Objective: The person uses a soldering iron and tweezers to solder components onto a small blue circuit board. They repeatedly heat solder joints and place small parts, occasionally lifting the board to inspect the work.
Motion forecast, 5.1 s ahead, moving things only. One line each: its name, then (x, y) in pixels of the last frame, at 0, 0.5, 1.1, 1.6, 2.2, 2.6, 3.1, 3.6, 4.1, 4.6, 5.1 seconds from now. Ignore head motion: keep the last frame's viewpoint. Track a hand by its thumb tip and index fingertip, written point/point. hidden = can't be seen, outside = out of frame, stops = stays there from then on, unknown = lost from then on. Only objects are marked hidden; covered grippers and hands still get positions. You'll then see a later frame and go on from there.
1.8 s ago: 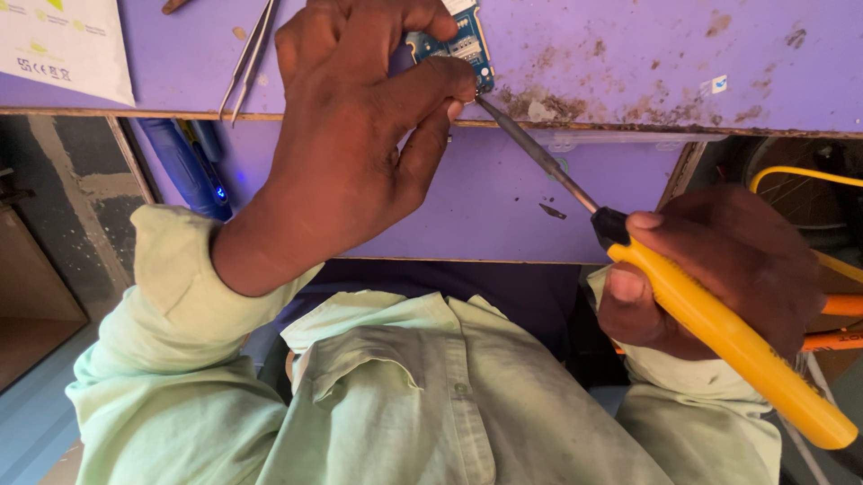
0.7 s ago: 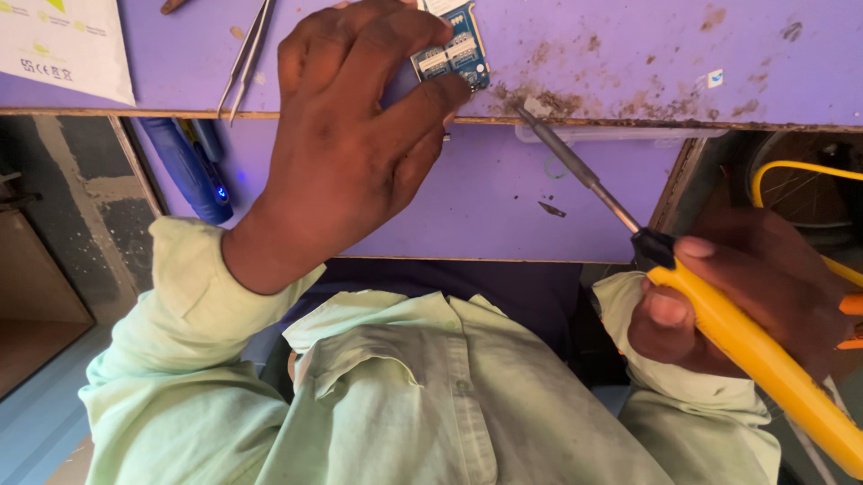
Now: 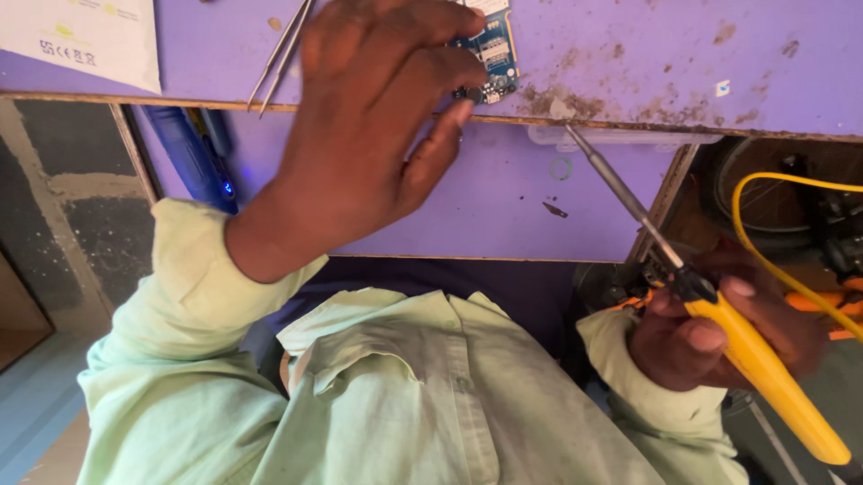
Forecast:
yellow soldering iron: (721, 321) (684, 305) (682, 327) (694, 440) (705, 441) (701, 444) (701, 454) (699, 458) (700, 451) (702, 435) (701, 400)
blue phone circuit board: (485, 38) (474, 58) (550, 307) (583, 408) (596, 412) (595, 420) (602, 437) (592, 431) (593, 417) (593, 402) (582, 372)
left hand: (459, 127)/(469, 79) (438, 131)/(465, 96) (483, 308)/(502, 317) (466, 388)/(511, 410) (485, 402)/(513, 413) (493, 402)/(520, 420) (486, 405)/(519, 426) (493, 402)/(522, 419) (498, 400)/(523, 417) (497, 398)/(517, 410) (489, 375)/(515, 393)
right hand: (707, 347)/(748, 290) (671, 338)/(718, 296) (596, 345)/(709, 323) (595, 418)/(735, 435) (602, 421)/(742, 438) (598, 426)/(736, 442) (598, 424)/(738, 454) (597, 428)/(737, 458) (595, 423)/(742, 449) (604, 420)/(737, 436) (602, 389)/(737, 395)

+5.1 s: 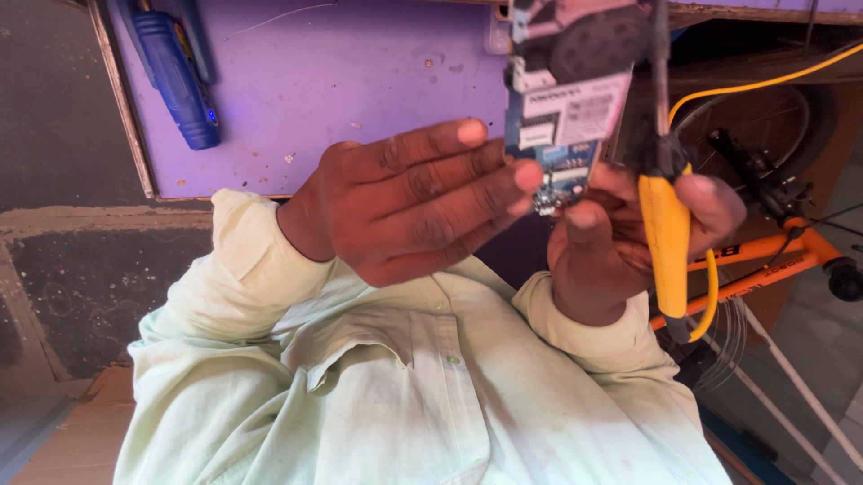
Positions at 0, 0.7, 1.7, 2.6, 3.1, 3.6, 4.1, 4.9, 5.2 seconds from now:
yellow soldering iron: (662, 189) (651, 156) (609, 170) (596, 180) (587, 180) (584, 171) (574, 171) (562, 166) (560, 165)
blue phone circuit board: (566, 94) outside outside outside outside outside outside stops
left hand: (486, 186)/(511, 185) (439, 26)/outside outside unknown
right hand: (582, 209)/(688, 179) (660, 199)/(678, 146) (622, 195)/(634, 150) (600, 198)/(618, 156) (587, 195)/(609, 160) (577, 180)/(599, 145) (555, 170)/(575, 136) (546, 164)/(562, 133) (543, 161)/(559, 133)

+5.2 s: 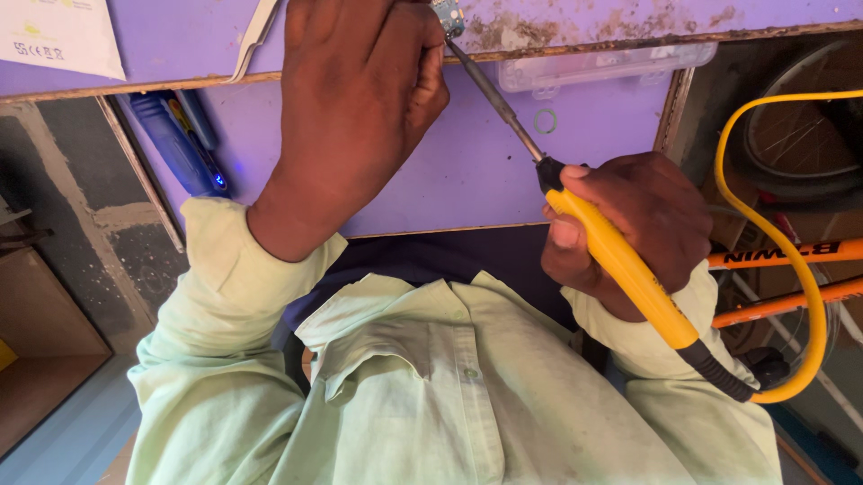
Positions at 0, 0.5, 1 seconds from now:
yellow soldering iron: (578, 216) (598, 220) (604, 239)
left hand: (416, 62)/(418, 52) (416, 62)/(419, 52) (413, 60)/(432, 35)
right hand: (556, 210)/(579, 173) (571, 214)/(595, 173) (582, 238)/(609, 190)

